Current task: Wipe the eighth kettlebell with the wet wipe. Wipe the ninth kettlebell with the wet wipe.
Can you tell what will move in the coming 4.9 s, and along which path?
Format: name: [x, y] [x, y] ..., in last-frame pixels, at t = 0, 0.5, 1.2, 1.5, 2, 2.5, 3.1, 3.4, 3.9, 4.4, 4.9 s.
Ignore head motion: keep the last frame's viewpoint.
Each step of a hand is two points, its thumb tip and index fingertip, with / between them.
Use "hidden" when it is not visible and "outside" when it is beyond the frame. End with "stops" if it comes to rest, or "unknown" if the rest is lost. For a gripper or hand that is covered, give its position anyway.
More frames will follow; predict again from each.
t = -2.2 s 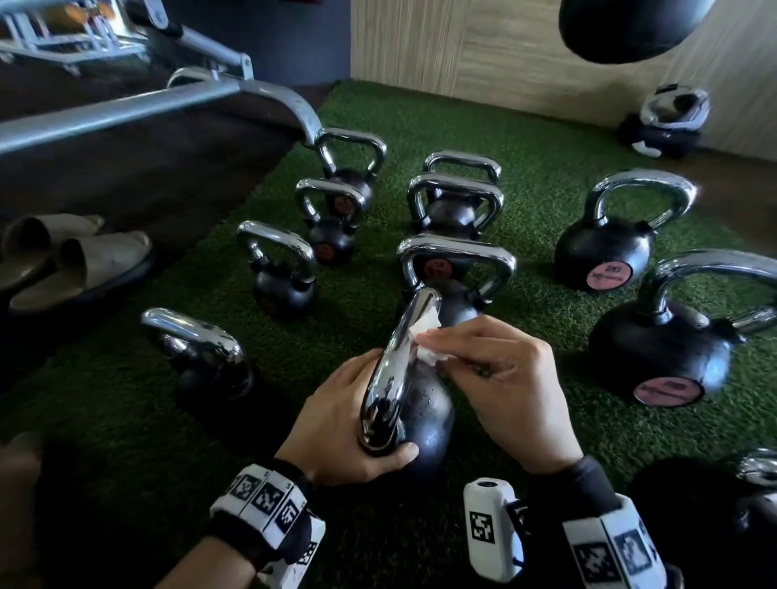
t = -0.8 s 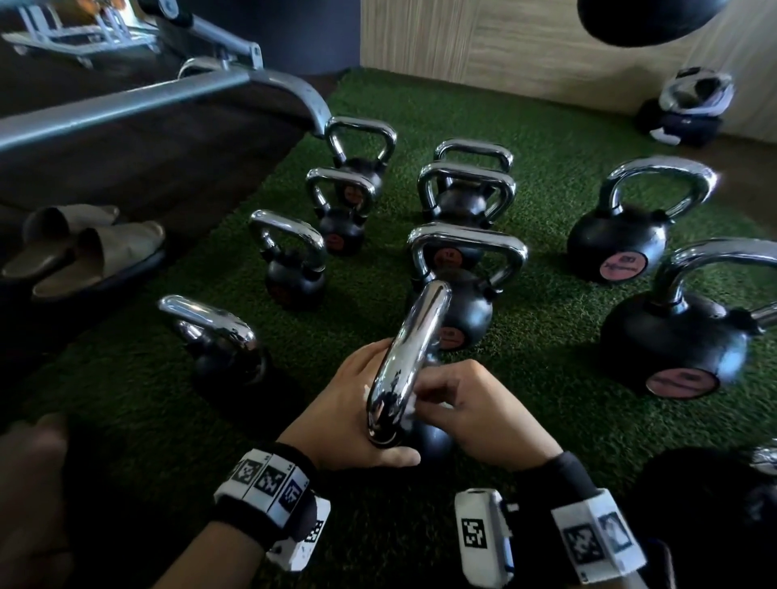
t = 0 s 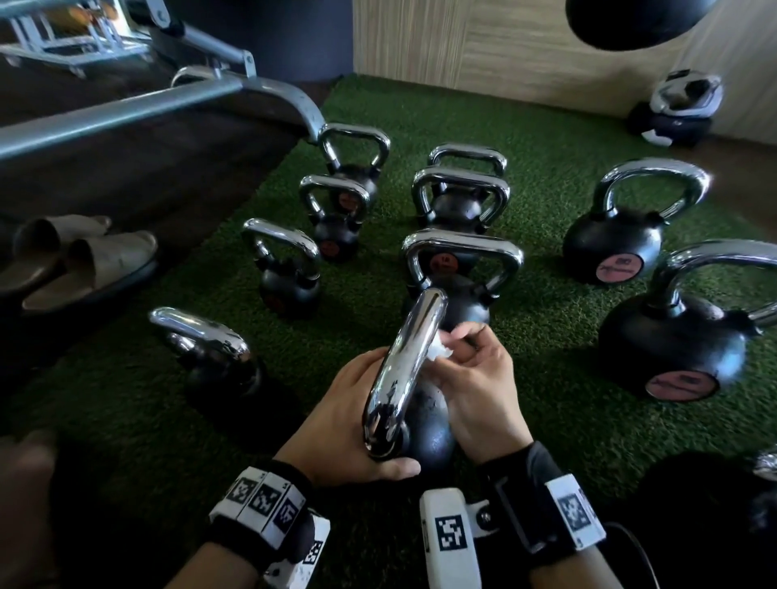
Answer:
white wet wipe: [438, 349] [442, 321] [456, 345] [451, 336] [500, 390] [506, 393] [565, 407] outside outside outside outside
black kettlebell with chrome handle: [408, 401] [408, 397] [414, 394] [417, 384] [426, 387] [420, 385] [420, 383] [366, 366] stops
black kettlebell with chrome handle: [719, 515] [719, 515] [719, 515] [719, 515] [719, 515] [719, 515] [719, 515] [719, 515] [766, 515] [744, 497] outside
left hand: [424, 466]/[413, 347] [428, 473]/[411, 344] [382, 367]/[406, 340] [435, 393]/[439, 336] [405, 386]/[481, 315] [426, 410]/[382, 354] [387, 365]/[380, 289] [671, 390]/[715, 296] outside/[686, 449] [763, 476]/[748, 463] [762, 481]/[741, 462]
right hand: [413, 361]/[451, 338] [433, 336]/[464, 328] [446, 337]/[456, 322] [413, 354]/[415, 321] [454, 383]/[481, 379] [455, 392]/[479, 366] [512, 402]/[534, 386] outside outside outside outside

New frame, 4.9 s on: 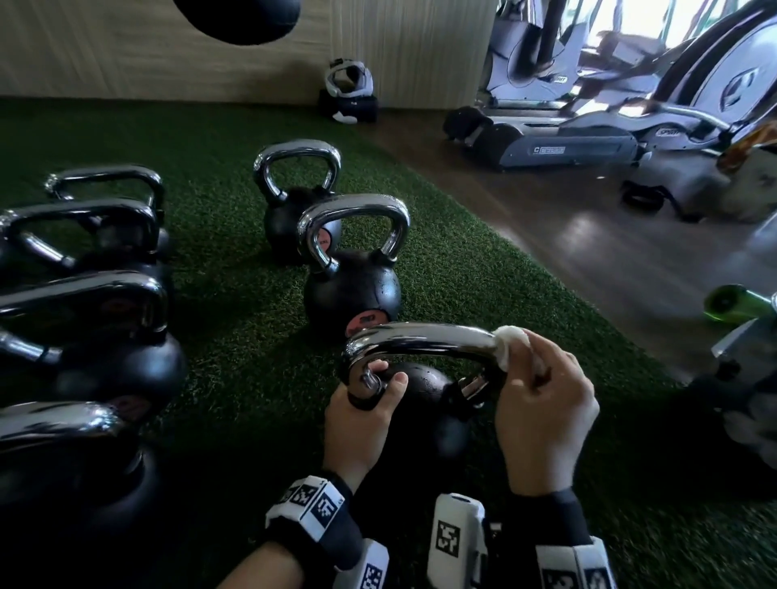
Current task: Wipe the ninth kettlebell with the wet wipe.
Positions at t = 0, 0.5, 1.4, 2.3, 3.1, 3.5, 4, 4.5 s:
white wet wipe: [511, 345] [543, 344] [415, 318] [344, 393] [371, 336] [379, 328] [406, 350] [413, 436]
black kettlebell with chrome handle: [419, 395] [419, 400] [431, 392] [416, 395] [398, 387] [400, 387] [408, 391] [394, 384]
left hand: [400, 379]/[389, 371] [357, 424]/[358, 433] [412, 321]/[407, 293] [332, 381]/[349, 375] [391, 337]/[373, 315] [370, 325]/[377, 318] [399, 354]/[397, 331] [410, 430]/[407, 407]
right hand: [514, 340]/[511, 328] [556, 338]/[556, 334] [471, 394]/[476, 359] [444, 395]/[455, 373] [437, 437]/[423, 435] [389, 398]/[403, 361] [393, 397]/[399, 369] [393, 399]/[400, 370]

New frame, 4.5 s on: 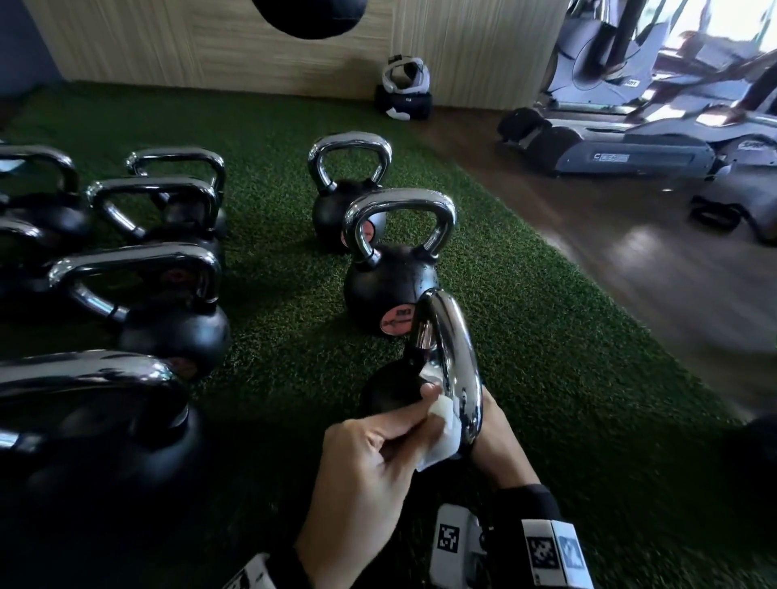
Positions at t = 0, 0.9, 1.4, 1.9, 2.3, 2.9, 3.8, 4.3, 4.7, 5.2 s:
white wet wipe: [442, 430] [402, 368] [517, 314] [483, 330] [460, 337] [468, 288] [453, 345] [432, 386] [398, 402] [442, 342]
black kettlebell with chrome handle: [425, 379] [428, 376] [434, 392] [436, 388] [424, 385] [432, 370] [439, 364] [426, 375] stops
left hand: [440, 423]/[438, 402] [388, 381]/[390, 364] [440, 476]/[406, 361] [456, 447]/[421, 356] [428, 448]/[424, 349] [433, 422]/[428, 347] [443, 400]/[440, 350] [424, 430]/[430, 356] [421, 444]/[414, 402] [426, 442]/[433, 342]
right hand: [422, 394]/[432, 367] [396, 407]/[419, 350] [526, 316]/[540, 297] [478, 339]/[485, 315] [451, 337]/[456, 331] [476, 309]/[471, 287] [442, 370]/[460, 350] [433, 392]/[424, 372] [407, 401]/[400, 392] [428, 353]/[414, 341]

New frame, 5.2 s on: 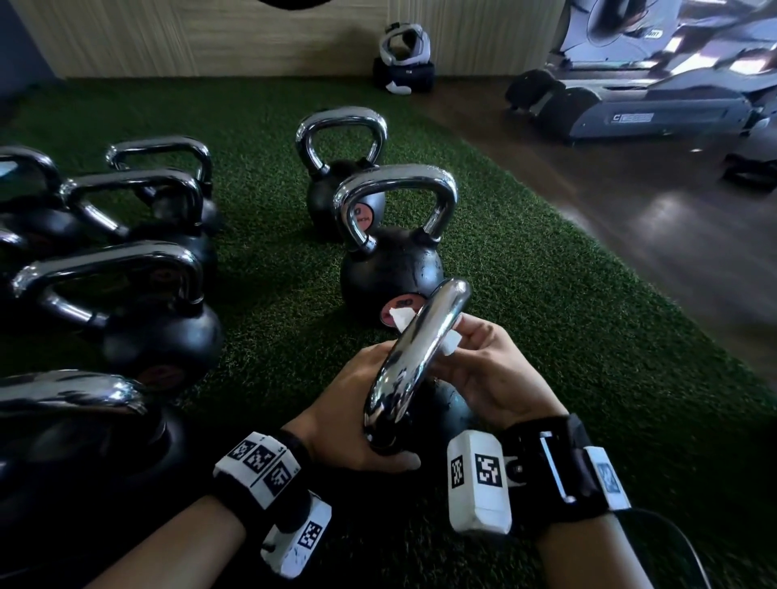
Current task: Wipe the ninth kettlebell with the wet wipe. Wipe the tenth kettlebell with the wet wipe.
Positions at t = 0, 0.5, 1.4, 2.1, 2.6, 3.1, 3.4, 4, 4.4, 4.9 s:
white wet wipe: [442, 339] [408, 322] [465, 325] [466, 324] [484, 347] [521, 369] [509, 216] [449, 144] [424, 141] [414, 167]
left hand: [427, 453]/[430, 341] [424, 452]/[423, 336] [422, 457]/[398, 338] [414, 413]/[406, 316] [396, 416]/[420, 306] [336, 397]/[403, 304] [297, 276]/[330, 229] [308, 212]/[312, 188] [364, 249]/[333, 231] [398, 245]/[378, 248]
right hand: [424, 355]/[412, 338] [438, 333]/[464, 327] [442, 330]/[467, 327] [444, 342]/[441, 322] [438, 366]/[454, 340] [510, 361]/[509, 369] [510, 232]/[495, 207] [456, 122]/[458, 136] [422, 133]/[419, 111] [410, 172]/[406, 164]

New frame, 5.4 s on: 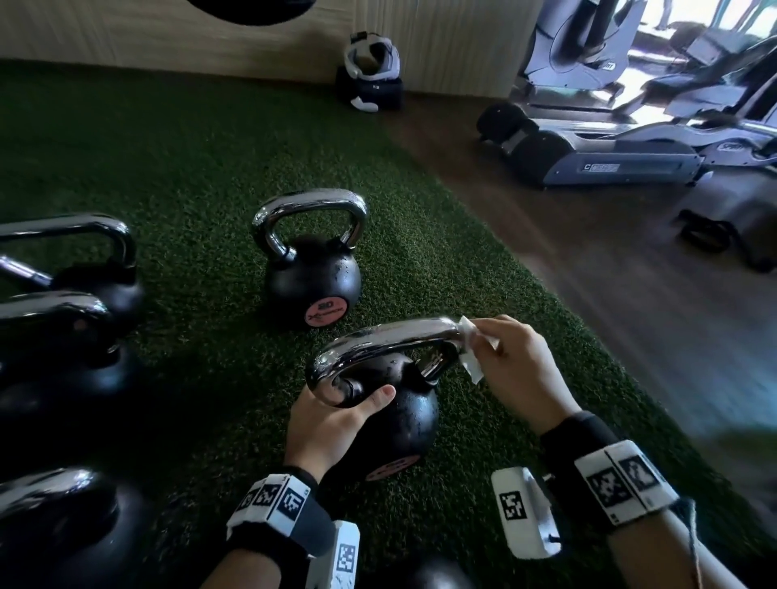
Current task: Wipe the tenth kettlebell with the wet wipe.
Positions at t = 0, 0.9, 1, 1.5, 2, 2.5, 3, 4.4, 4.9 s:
white wet wipe: [471, 349] [446, 394] [431, 377] [403, 323] [412, 325] [343, 336] [304, 368] [354, 326] [371, 292]
left hand: [391, 394]/[365, 381] [307, 418]/[333, 380] [261, 370]/[294, 330] [391, 320]/[410, 313] [394, 321]/[396, 318] [323, 342]/[328, 326] [291, 378]/[299, 362] [350, 332]/[346, 355] [362, 305]/[362, 295]
right hand: [471, 329]/[460, 323] [444, 404]/[445, 385] [433, 384]/[431, 361] [398, 333]/[415, 319] [416, 394]/[416, 359] [412, 388]/[414, 362] [413, 387]/[416, 363] [382, 383]/[377, 351] [378, 391]/[388, 377]

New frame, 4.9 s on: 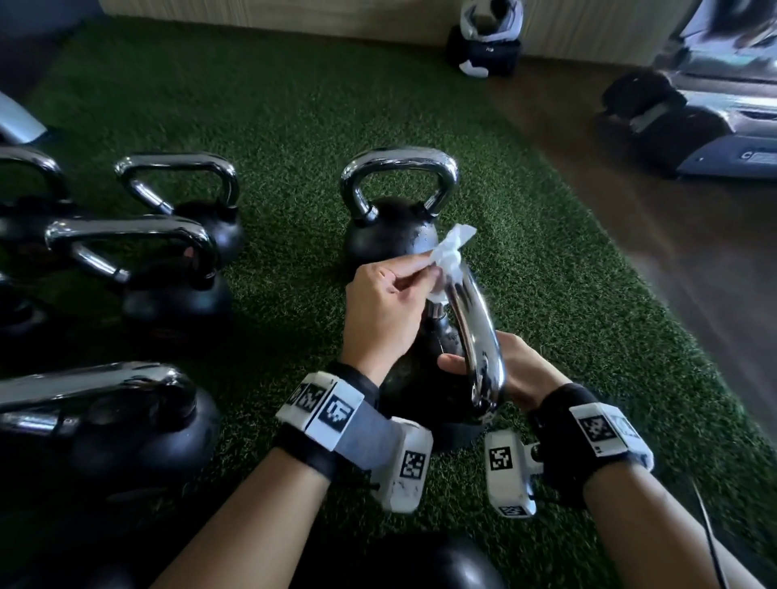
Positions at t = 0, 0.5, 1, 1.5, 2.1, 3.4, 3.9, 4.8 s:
white wet wipe: [448, 257] [450, 305] [460, 400] [443, 378] [457, 306] hidden [485, 270] [473, 263]
black kettlebell with chrome handle: [443, 358] [446, 363] [447, 353] [444, 359] [437, 376] [448, 365] [448, 359] [434, 348]
left hand: [436, 269]/[438, 260] [450, 318]/[446, 306] [452, 412]/[453, 399] [440, 380]/[438, 368] [429, 286]/[446, 294] [456, 420]/[433, 317] [456, 413]/[437, 317] [443, 389]/[439, 312]
right hand: [437, 363]/[450, 351] [439, 359]/[443, 343] [437, 368]/[444, 350] [470, 367]/[465, 355] [460, 332]/[468, 286] [461, 314]/[458, 303] [479, 285]/[487, 257] [466, 263]/[467, 256]

